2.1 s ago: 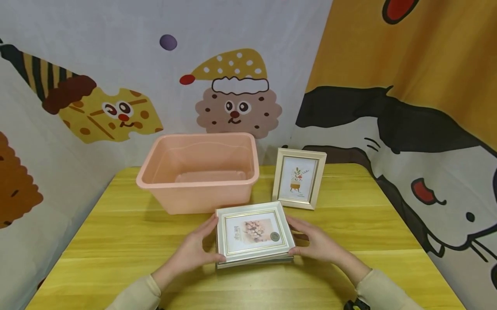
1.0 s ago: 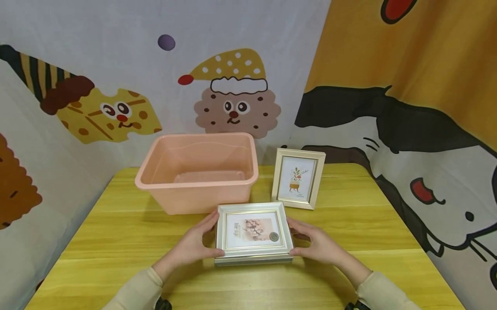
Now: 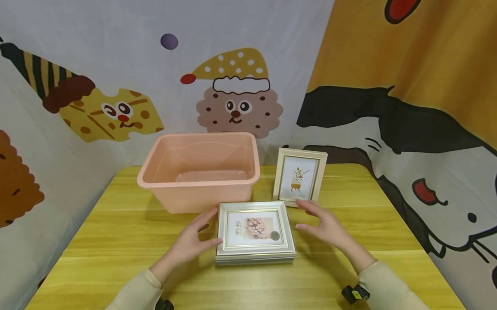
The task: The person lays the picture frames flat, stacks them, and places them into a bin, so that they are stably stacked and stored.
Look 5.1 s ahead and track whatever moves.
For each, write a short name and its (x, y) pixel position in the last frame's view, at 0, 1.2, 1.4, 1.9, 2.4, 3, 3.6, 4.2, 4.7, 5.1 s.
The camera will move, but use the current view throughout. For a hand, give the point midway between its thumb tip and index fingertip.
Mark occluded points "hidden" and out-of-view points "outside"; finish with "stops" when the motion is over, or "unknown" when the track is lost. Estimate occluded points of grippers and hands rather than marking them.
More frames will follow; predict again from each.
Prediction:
light wooden picture frame with deer print: (300, 177) (300, 177) (300, 177) (300, 180) (310, 177) (321, 171) (318, 182) (314, 184) (309, 178) (308, 178)
left hand: (221, 226) (232, 221) (235, 221) (244, 220) (260, 212) (264, 193) (263, 182) (264, 191) (279, 213) (281, 216)
right hand: (298, 214) (324, 158) (325, 157) (325, 159) (336, 160) (358, 152) (354, 156) (346, 159) (343, 158) (341, 159)

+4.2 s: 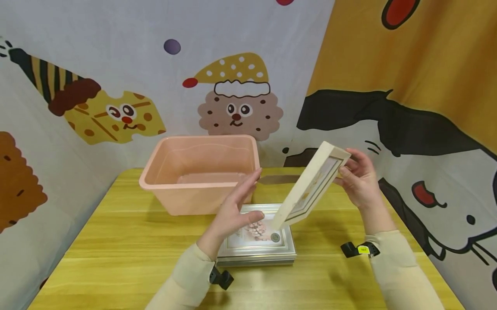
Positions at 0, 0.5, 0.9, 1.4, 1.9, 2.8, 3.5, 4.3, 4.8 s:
light wooden picture frame with deer print: (313, 184) (308, 178) (307, 178) (303, 177) (295, 180) (282, 193) (266, 208) (256, 218) (255, 222)
left hand: (264, 191) (278, 213) (281, 215) (275, 213) (264, 209) (245, 205) (225, 194) (217, 196) (217, 202)
right hand: (345, 160) (342, 159) (340, 160) (337, 162) (330, 164) (316, 176) (304, 189) (294, 206) (292, 213)

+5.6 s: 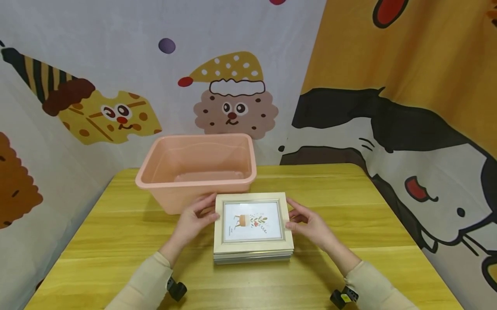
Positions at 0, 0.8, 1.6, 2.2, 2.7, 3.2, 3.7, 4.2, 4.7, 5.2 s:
left hand: (219, 205) (220, 208) (220, 210) (218, 210) (214, 222) (221, 226) stops
right hand: (288, 213) (287, 215) (286, 215) (287, 215) (294, 221) (288, 224) (286, 223) stops

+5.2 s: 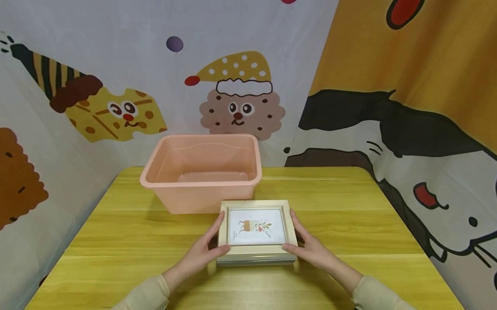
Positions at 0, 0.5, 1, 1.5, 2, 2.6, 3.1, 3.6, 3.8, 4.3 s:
light wooden picture frame with deer print: (257, 226) (257, 227) (256, 226) (258, 227) (265, 223) (266, 218) (265, 198) (257, 178) (254, 170) (242, 155)
white picture frame with pink flower print: (257, 260) (256, 261) (257, 260) (258, 262) hidden hidden hidden hidden hidden (240, 195)
gray picture frame: (257, 263) (256, 263) (257, 264) (258, 265) (264, 263) (266, 261) (264, 243) (256, 222) (252, 214) (240, 198)
left hand: (227, 229) (228, 229) (228, 229) (228, 230) (233, 226) (229, 222) (225, 201) (216, 180) (211, 173) (201, 156)
right hand: (289, 228) (289, 228) (288, 229) (291, 229) (302, 224) (307, 219) (309, 199) (303, 179) (298, 171) (284, 154)

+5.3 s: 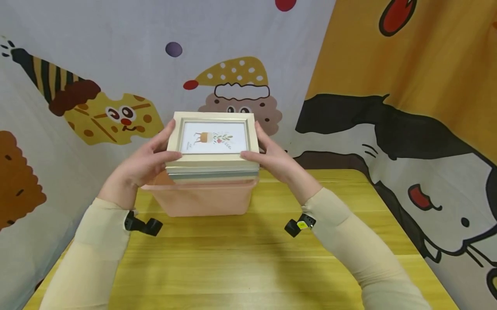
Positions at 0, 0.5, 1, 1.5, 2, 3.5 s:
light wooden picture frame with deer print: (214, 138) (207, 140) (204, 145) (202, 148) (202, 151) (211, 176)
white picture frame with pink flower print: (213, 170) (205, 170) (202, 171) (200, 173) (201, 175) hidden
gray picture frame: (213, 177) (205, 176) (203, 177) (200, 179) (201, 181) hidden
left hand: (178, 135) (175, 138) (174, 142) (173, 146) (176, 148) (178, 144)
right hand: (249, 136) (239, 139) (234, 142) (231, 145) stops

